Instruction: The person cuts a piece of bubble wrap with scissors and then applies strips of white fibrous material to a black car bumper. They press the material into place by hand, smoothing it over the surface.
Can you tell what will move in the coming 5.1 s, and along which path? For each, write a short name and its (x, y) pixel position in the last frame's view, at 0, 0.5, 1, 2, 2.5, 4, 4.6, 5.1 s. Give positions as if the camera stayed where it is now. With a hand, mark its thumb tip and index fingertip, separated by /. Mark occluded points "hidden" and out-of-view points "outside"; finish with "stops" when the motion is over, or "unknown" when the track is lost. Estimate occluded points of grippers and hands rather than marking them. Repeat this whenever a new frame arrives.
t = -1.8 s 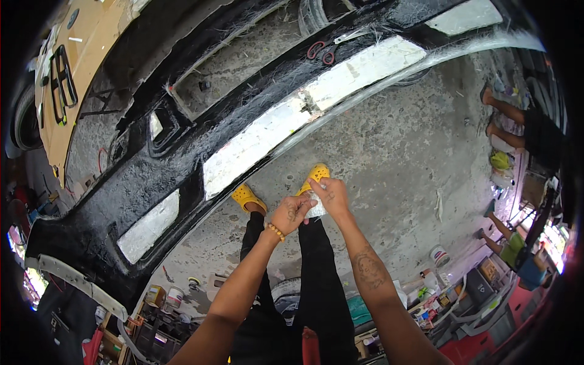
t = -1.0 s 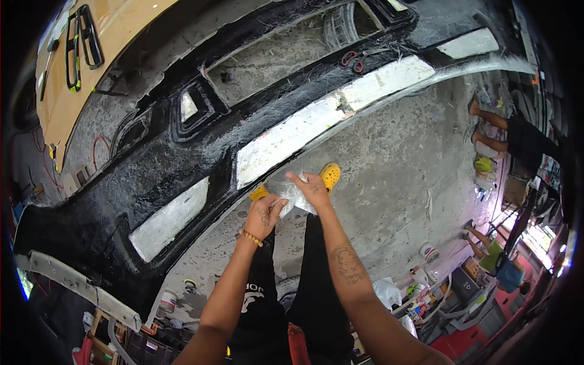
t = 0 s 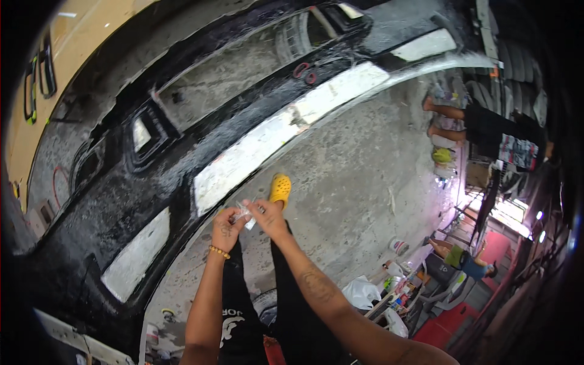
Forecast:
small white fiberglass tuft: (245, 215) (252, 216) (237, 232) (262, 222) (268, 221) (261, 221) (269, 188) (272, 170)
left hand: (247, 217)/(242, 217) (258, 220)/(255, 230) (239, 239)/(243, 251) (259, 224)/(255, 222) (265, 227)/(264, 233) (256, 221)/(252, 221) (262, 188)/(263, 194) (265, 171)/(267, 176)
right hand: (247, 203)/(258, 213) (251, 197)/(261, 209) (289, 186)/(289, 200) (265, 220)/(264, 218) (269, 215)/(268, 214) (266, 216)/(265, 216) (274, 181)/(273, 179) (278, 162)/(279, 163)

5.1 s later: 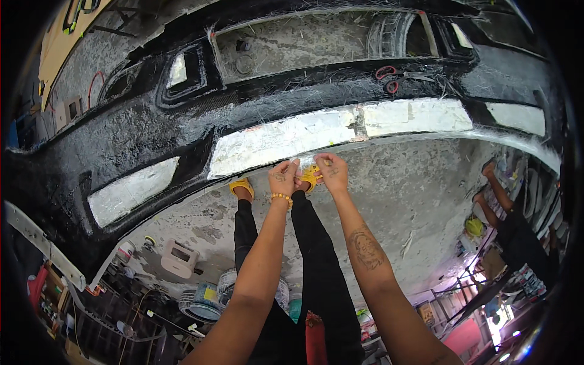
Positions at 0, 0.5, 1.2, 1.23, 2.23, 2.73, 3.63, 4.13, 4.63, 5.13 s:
white fiberglass mat piece: hidden hidden hidden hidden (271, 164) (263, 192) (232, 145) stops
small white fiberglass tuft: hidden hidden hidden hidden hidden hidden (278, 190) (293, 171) (295, 162) (290, 164)
left hand: (298, 161)/(299, 167) (299, 156)/(297, 158) (307, 177)/(307, 153) (307, 176)/(307, 153) (258, 164)/(255, 160) (260, 190)/(253, 199) (262, 183)/(262, 172) (285, 176)/(284, 174) (287, 159)/(288, 163) (283, 159)/(284, 163)
right hand: (316, 158)/(317, 159) (320, 152)/(322, 154) (318, 168)/(314, 153) (318, 168)/(314, 152) (283, 164)/(284, 158) (266, 173)/(280, 193) (284, 177)/(288, 193) (302, 170)/(305, 167) (303, 157)/(309, 160) (300, 177)/(297, 161)

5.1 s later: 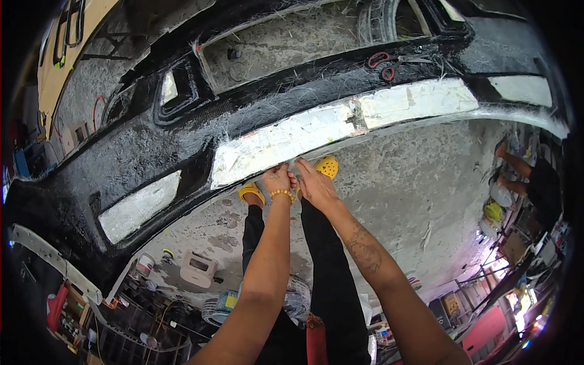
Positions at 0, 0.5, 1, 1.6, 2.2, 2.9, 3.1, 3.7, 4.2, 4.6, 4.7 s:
white fiberglass mat piece: (228, 153) (228, 153) (228, 153) (227, 155) (234, 152) (234, 157) (254, 191) (287, 217) (312, 220) (309, 256) (242, 219)
left hand: (285, 163)/(287, 166) (287, 183)/(288, 172) (295, 177)/(296, 157) (231, 162)/(217, 162) (234, 157)/(229, 159) (238, 166)/(234, 162) (256, 195)/(256, 194) (282, 214)/(278, 209) (309, 224)/(300, 229) (288, 249)/(279, 251) (235, 220)/(233, 227)
right hand: (302, 179)/(298, 163) (304, 174)/(301, 159) (316, 265)/(320, 251) (312, 257)/(316, 245) (252, 161)/(253, 147) (241, 159)/(247, 156) (259, 186)/(267, 185) (288, 217)/(292, 214) (319, 225)/(321, 224) (329, 260)/(330, 257) (366, 237)/(368, 238)

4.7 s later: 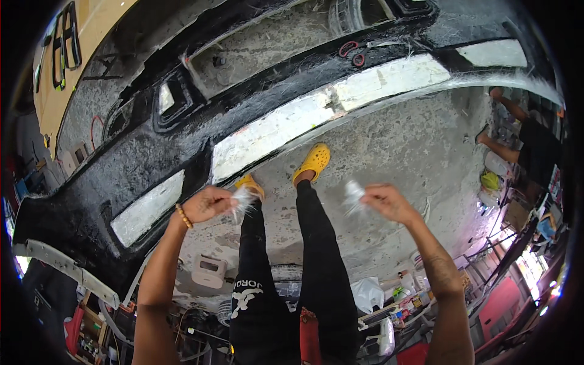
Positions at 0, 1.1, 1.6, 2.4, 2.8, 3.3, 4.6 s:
white fiberglass mat piece: (243, 200) (275, 192) (268, 179) (288, 158) (290, 158) (292, 150) (290, 152)
left hand: (236, 203)/(235, 211) (269, 193)/(267, 192) (266, 174)/(261, 171) (277, 156)/(276, 156) (284, 168)/(278, 159) (289, 168)/(285, 150) (292, 166)/(287, 166)
right hand: (355, 205)/(358, 207) (285, 188)/(281, 187) (279, 177)/(277, 174) (291, 147)/(299, 147) (294, 147)/(304, 148) (297, 151)/(300, 144) (299, 157)/(291, 147)

